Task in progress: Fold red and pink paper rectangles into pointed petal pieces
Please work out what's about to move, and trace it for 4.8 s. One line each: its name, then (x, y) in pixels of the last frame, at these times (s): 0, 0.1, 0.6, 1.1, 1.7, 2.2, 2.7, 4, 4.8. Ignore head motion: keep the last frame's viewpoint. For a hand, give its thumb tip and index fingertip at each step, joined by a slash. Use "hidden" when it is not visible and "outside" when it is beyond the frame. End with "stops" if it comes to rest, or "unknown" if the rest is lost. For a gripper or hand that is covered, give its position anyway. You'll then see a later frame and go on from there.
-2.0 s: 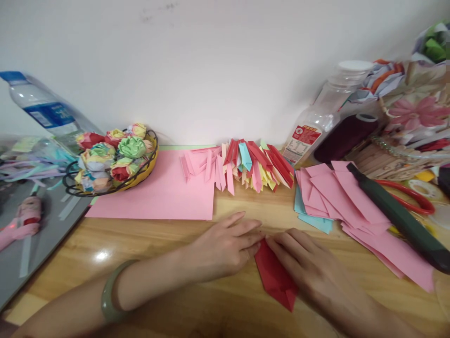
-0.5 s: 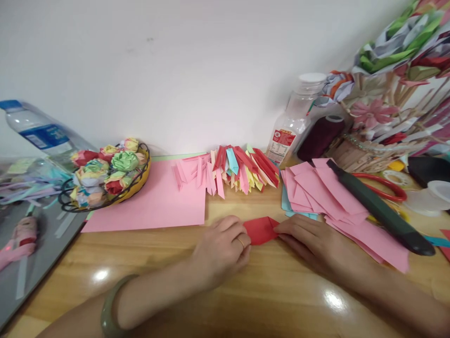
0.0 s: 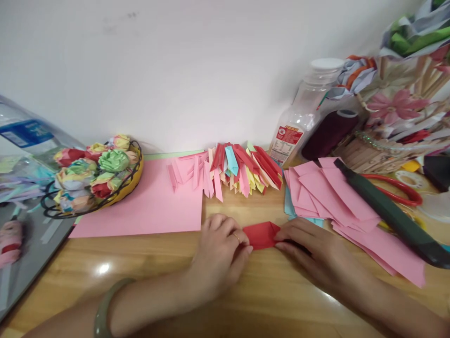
red paper piece: (259, 236) (259, 235) (259, 236) (260, 235) (258, 235) (259, 236) (260, 249) (255, 238) (256, 238)
left hand: (248, 243)/(247, 248) (248, 242)/(247, 248) (245, 243)/(244, 248) (243, 242)/(252, 241) (239, 256)/(249, 248) (240, 257)/(244, 248) (260, 245)/(265, 225) (240, 241)/(238, 248) (243, 244)/(248, 239)
right hand: (281, 240)/(277, 245) (281, 238)/(277, 243) (279, 237)/(273, 232) (279, 234)/(277, 241) (282, 232)/(279, 243) (289, 249)/(274, 246) (286, 260)/(263, 252) (272, 237)/(271, 244) (277, 248)/(258, 236)

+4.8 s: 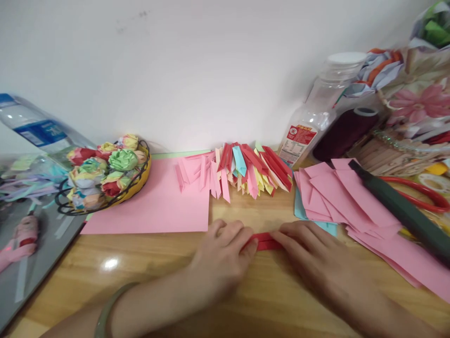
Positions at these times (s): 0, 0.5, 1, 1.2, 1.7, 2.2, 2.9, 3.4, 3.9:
red paper piece: (264, 241) (263, 240) (266, 252) (264, 252) (263, 248) (264, 243) (269, 264) (273, 268) (279, 272)
left hand: (251, 247)/(256, 242) (248, 261)/(255, 245) (256, 255)/(254, 259) (259, 260)/(256, 259) (249, 244)/(247, 247) (243, 239)/(244, 243) (266, 262)/(260, 271) (258, 272)/(258, 282) (261, 270)/(271, 281)
right hand: (288, 253)/(267, 239) (279, 301)/(264, 252) (300, 273)/(276, 259) (288, 267)/(274, 262) (278, 246)/(277, 255) (284, 240)/(284, 246) (274, 267)/(271, 271) (288, 281)/(277, 293) unknown

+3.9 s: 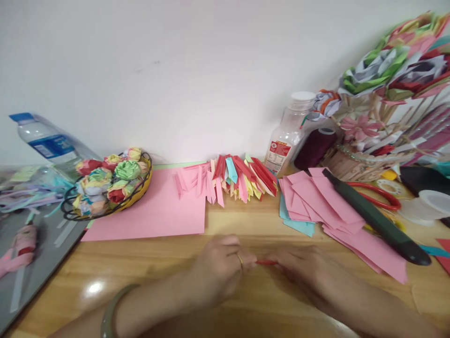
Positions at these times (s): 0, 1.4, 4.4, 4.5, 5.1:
red paper piece: (264, 262) (239, 189) hidden hidden hidden
pink paper rectangle: hidden hidden (282, 211) (282, 211) (291, 216)
stack of pink paper rectangles: (333, 214) (333, 214) (309, 217) (309, 217) (312, 230)
left hand: (250, 260)/(258, 271) (238, 199)/(230, 214) (306, 327)/(299, 322) (306, 327)/(299, 322) (282, 242)/(285, 223)

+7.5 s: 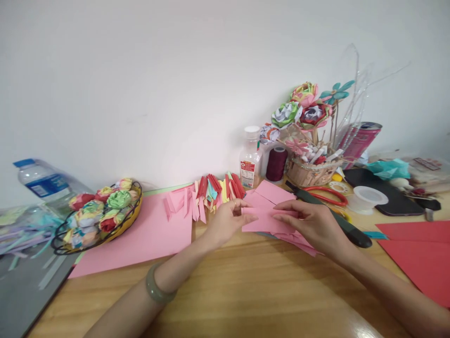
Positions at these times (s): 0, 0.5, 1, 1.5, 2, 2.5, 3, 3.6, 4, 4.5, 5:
pink paper rectangle: (267, 221) (258, 236) (249, 255) (242, 257) (241, 251) stops
left hand: (260, 217)/(252, 210) (248, 227)/(243, 222) (225, 252)/(232, 257) (232, 267)/(233, 271) (228, 255)/(230, 260) (224, 257)/(225, 258) (222, 255)/(222, 255) (222, 251)/(226, 251) (219, 249)/(222, 252) (227, 251)/(231, 253) (229, 266)/(235, 252)
right hand: (275, 212)/(274, 212) (286, 200)/(288, 204) (256, 261)/(248, 250) (263, 261)/(250, 261) (258, 250)/(262, 258) (258, 248)/(264, 258) (257, 245)/(263, 258) (259, 248)/(260, 257) (259, 245)/(262, 254) (261, 250)/(258, 255) (269, 263)/(254, 255)

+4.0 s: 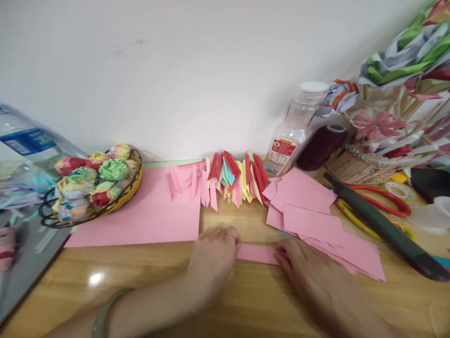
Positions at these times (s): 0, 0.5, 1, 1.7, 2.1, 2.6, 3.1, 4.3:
pink paper rectangle: (257, 253) (262, 253) (262, 256) (261, 254) (261, 254) (261, 255) (269, 252) (268, 247)
left hand: (230, 242)/(234, 246) (241, 249)/(244, 249) (243, 267)/(251, 251) (243, 284)/(255, 260) (248, 290)/(254, 262) (245, 261)/(249, 260) (245, 253)/(244, 260) (251, 250)/(245, 249)
right hand: (282, 250)/(283, 258) (288, 259)/(279, 259) (299, 280)/(275, 261) (301, 297)/(269, 264) (297, 292)/(267, 265) (285, 263)/(276, 257) (278, 252)/(276, 241) (281, 245)/(285, 261)

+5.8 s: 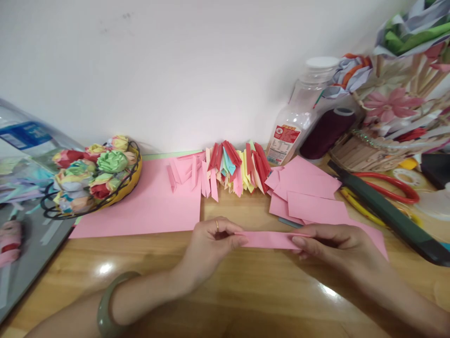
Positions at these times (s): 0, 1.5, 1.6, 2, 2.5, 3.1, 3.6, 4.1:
pink paper rectangle: (271, 240) (262, 246) (262, 244) (264, 244) (267, 243) (270, 243) (261, 245) (257, 244)
left hand: (248, 239)/(246, 237) (243, 256)/(244, 255) (243, 255)/(245, 254) (251, 254)/(251, 251) (240, 255)/(259, 254) (236, 259)/(261, 255) (239, 257)/(264, 250) (245, 279)/(250, 251)
right hand: (288, 235)/(286, 248) (294, 257)/(282, 252) (295, 255)/(280, 250) (293, 248)/(274, 244) (283, 232)/(274, 235) (288, 232)/(277, 235) (294, 257)/(268, 241) (290, 259)/(262, 237)

